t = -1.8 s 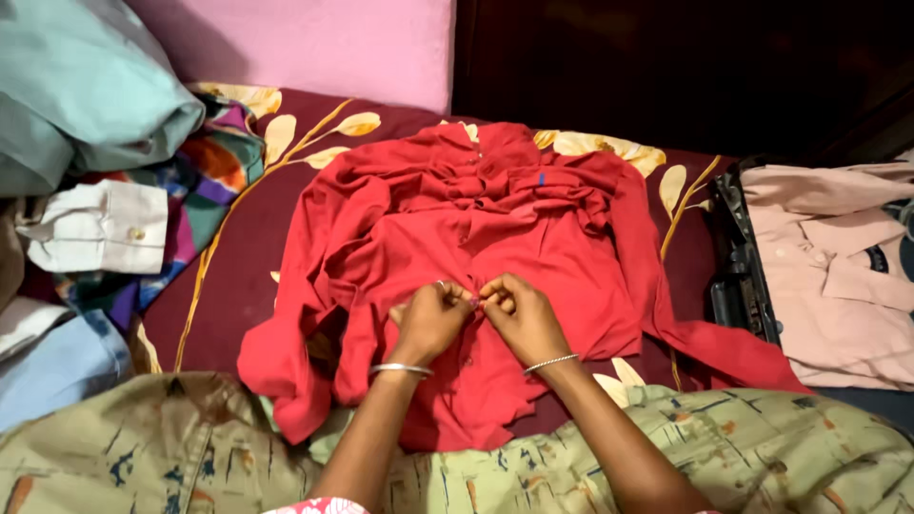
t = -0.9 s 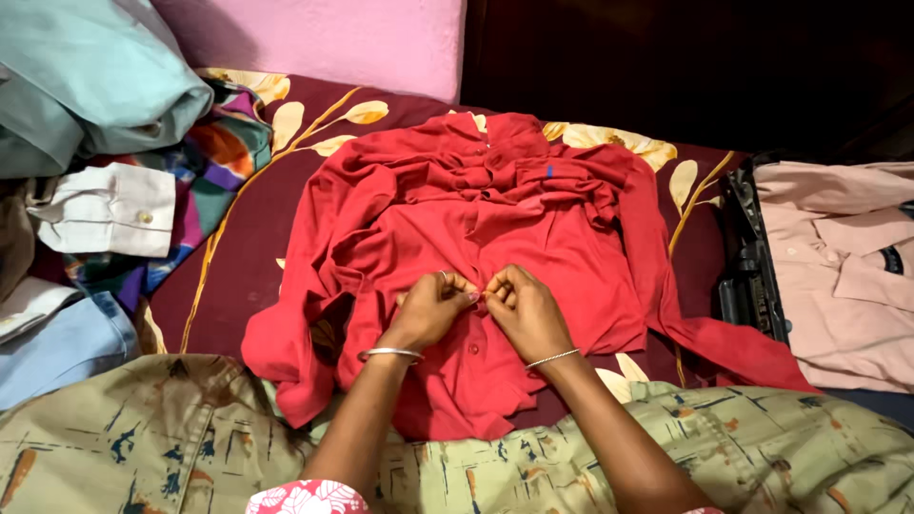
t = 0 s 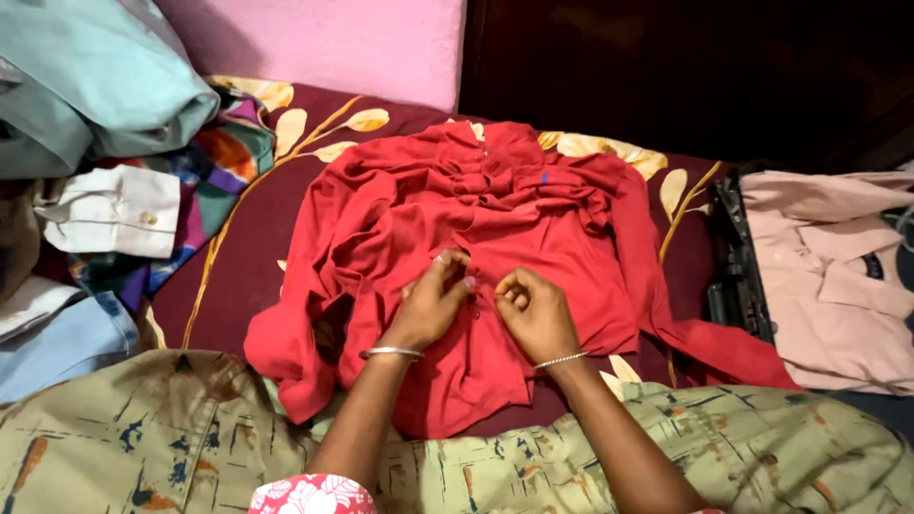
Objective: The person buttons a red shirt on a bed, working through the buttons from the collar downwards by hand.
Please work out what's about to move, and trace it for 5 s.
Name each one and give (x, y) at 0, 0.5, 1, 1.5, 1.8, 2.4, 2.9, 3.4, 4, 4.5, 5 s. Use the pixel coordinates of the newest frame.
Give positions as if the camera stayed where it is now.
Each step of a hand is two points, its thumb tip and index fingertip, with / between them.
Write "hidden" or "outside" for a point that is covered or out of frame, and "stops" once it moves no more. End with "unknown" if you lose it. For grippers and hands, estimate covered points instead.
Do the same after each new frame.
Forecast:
left hand: (468, 281)/(464, 265) (464, 326)/(466, 318) (456, 335)/(457, 331) (466, 359)/(468, 313) (451, 322)/(449, 311) (451, 324)/(454, 314) (457, 318)/(453, 316) (463, 317)/(457, 323) (461, 314)/(459, 324) (419, 306)/(419, 292) (418, 344)/(420, 349)
right hand: (503, 298)/(503, 293) (488, 328)/(483, 314) (482, 342)/(500, 342) (491, 333)/(487, 350) (494, 327)/(484, 322) (472, 334)/(477, 320) (475, 325)/(477, 323) (478, 321)/(479, 321) (479, 319)/(483, 318) (523, 317)/(525, 281) (547, 364)/(549, 369)

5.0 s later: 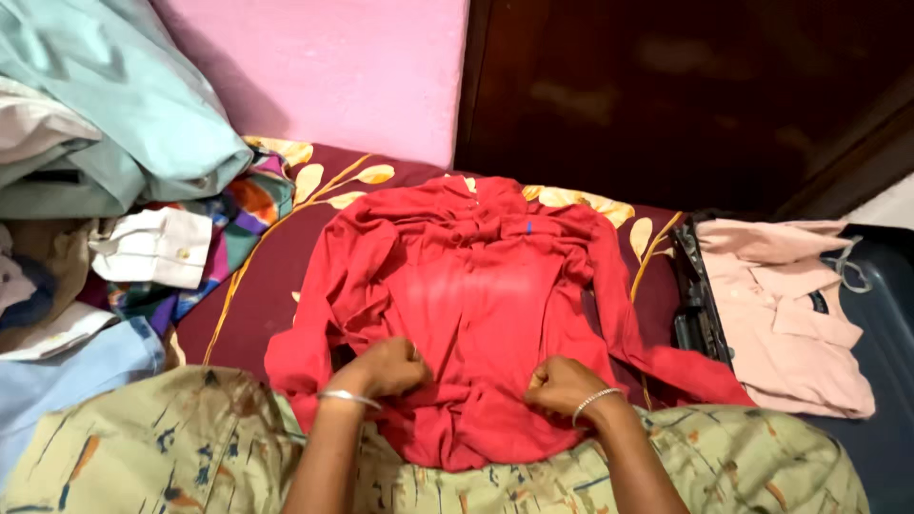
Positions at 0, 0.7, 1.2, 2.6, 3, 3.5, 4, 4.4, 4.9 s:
red button-up shirt: (466, 307) (469, 306) (470, 324) (476, 337) (481, 340) (480, 356) (479, 365) (475, 380) (478, 384)
left hand: (418, 380)/(419, 386) (409, 320)/(409, 311) (419, 314)/(402, 306) (404, 323)/(381, 307) (435, 340)/(444, 316) (441, 372)/(424, 368) (451, 346)/(444, 336) (415, 339)/(411, 340) (443, 353)/(455, 302)
right hand: (537, 401)/(540, 406) (549, 343)/(536, 324) (542, 332)/(548, 313) (553, 345)/(555, 341) (539, 341)/(533, 317) (548, 362)/(544, 360) (531, 343)/(531, 317) (548, 360)/(549, 366) (520, 356)/(540, 291)

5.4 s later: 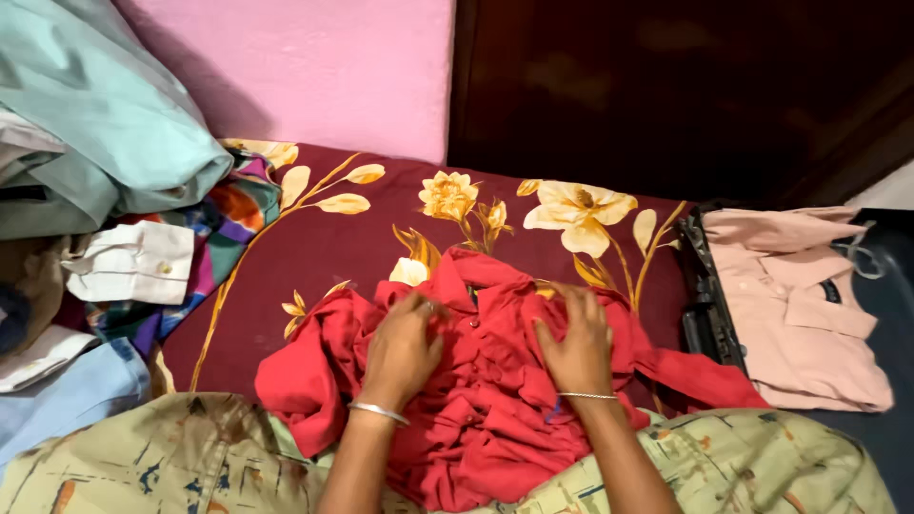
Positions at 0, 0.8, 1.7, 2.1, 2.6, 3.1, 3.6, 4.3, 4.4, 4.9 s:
red button-up shirt: (478, 393) (479, 403) (521, 302) (721, 154) outside (556, 352) (493, 373) (483, 389) (482, 383) (471, 384)
left hand: (436, 339)/(441, 322) (452, 335)/(430, 345) outside unknown
right hand: (535, 319)/(558, 286) (543, 324)/(559, 311) (746, 118)/(756, 71) unknown

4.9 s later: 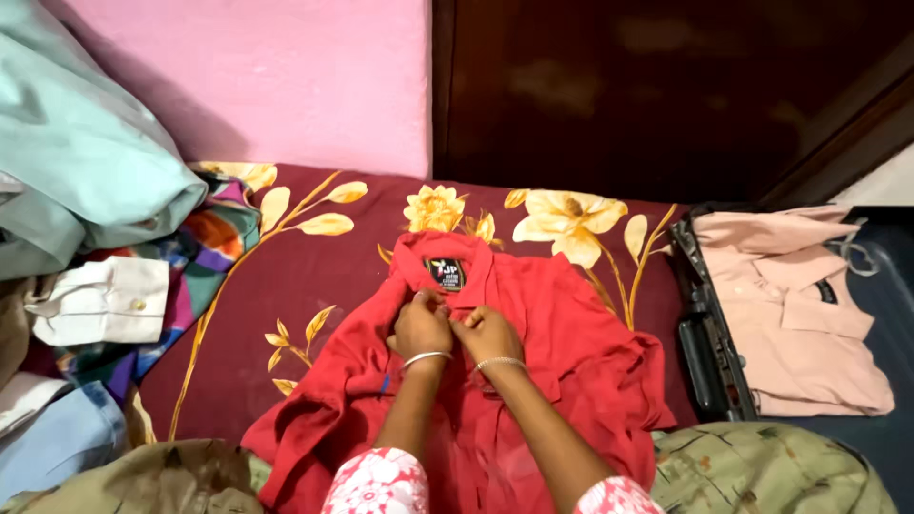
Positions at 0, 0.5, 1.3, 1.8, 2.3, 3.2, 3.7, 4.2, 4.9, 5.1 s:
left hand: (445, 311)/(438, 304) (436, 321)/(433, 322) (454, 330)/(457, 321) (459, 335)/(462, 324) (454, 329)/(452, 312) (457, 322)/(457, 323) (447, 328)/(436, 318) (450, 326)/(436, 322) (453, 337)/(452, 336) (453, 332)/(448, 331)
right hand: (454, 325)/(468, 331) (452, 331)/(474, 335) (488, 327)/(482, 322) (476, 328)/(477, 330) (474, 336)/(473, 334) (472, 335)/(471, 330) (464, 337)/(465, 333) (465, 333)/(466, 332) (472, 341)/(472, 342) (484, 331)/(481, 330)

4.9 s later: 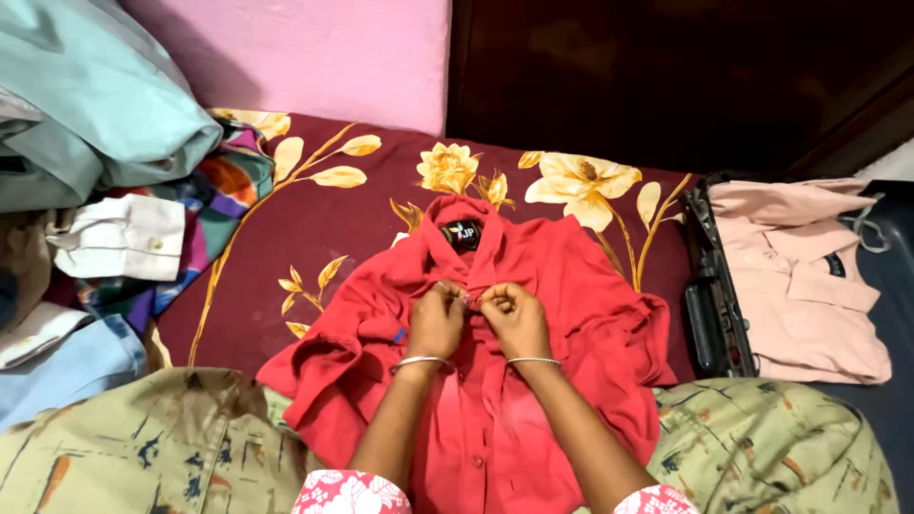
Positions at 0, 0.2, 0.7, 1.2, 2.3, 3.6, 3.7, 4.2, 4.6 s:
red button-up shirt: (471, 368) (469, 367) (468, 344) (464, 336) (471, 347) (469, 351) stops
left hand: (464, 296)/(463, 296) (465, 290)/(460, 290) (427, 253)/(430, 238) (445, 265)/(433, 260) (444, 306)/(440, 301) (462, 300)/(463, 297) (463, 302)/(465, 299) (466, 303)/(463, 298) (462, 305)/(457, 300)
right hand: (482, 302)/(482, 302) (494, 293)/(491, 291) (502, 274)/(523, 237) (488, 276)/(502, 268) (486, 305)/(481, 301) (479, 306)/(480, 301) stops

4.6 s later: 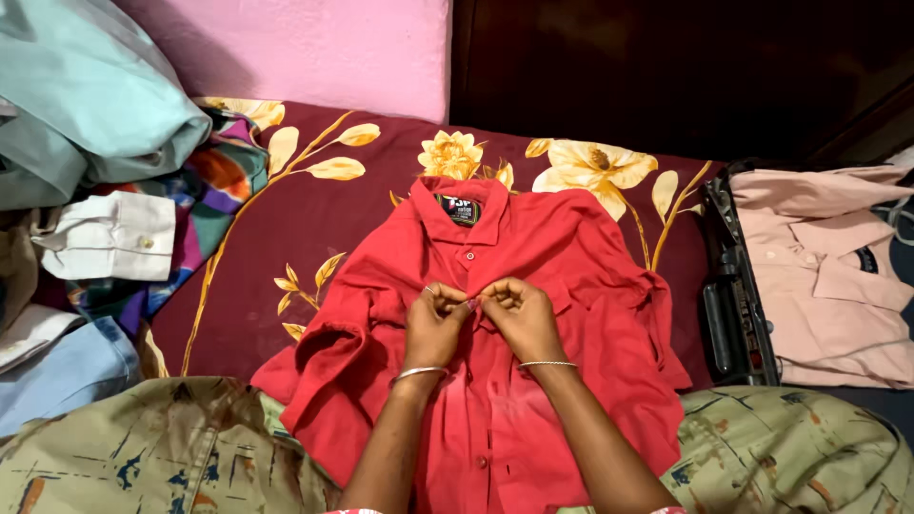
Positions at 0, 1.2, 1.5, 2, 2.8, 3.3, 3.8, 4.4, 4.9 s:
red button-up shirt: (476, 354) (479, 362) (479, 361) (481, 364) (486, 308) (476, 308) (474, 311) (478, 313) (482, 307)
left hand: (468, 303)/(463, 298) (477, 297)/(466, 289) (473, 297)/(465, 288) (443, 276)/(431, 266) (447, 215)/(424, 175) (459, 264)/(445, 234) (453, 266)/(447, 260) (483, 265)/(482, 255) (480, 260)/(484, 253)
right hand: (485, 301)/(482, 297) (494, 296)/(492, 303) (495, 297)/(491, 304) (512, 283)/(514, 282) (515, 218)/(527, 180) (471, 273)/(490, 262) (495, 269)/(493, 263) (514, 256)/(508, 249) (504, 264)/(501, 255)

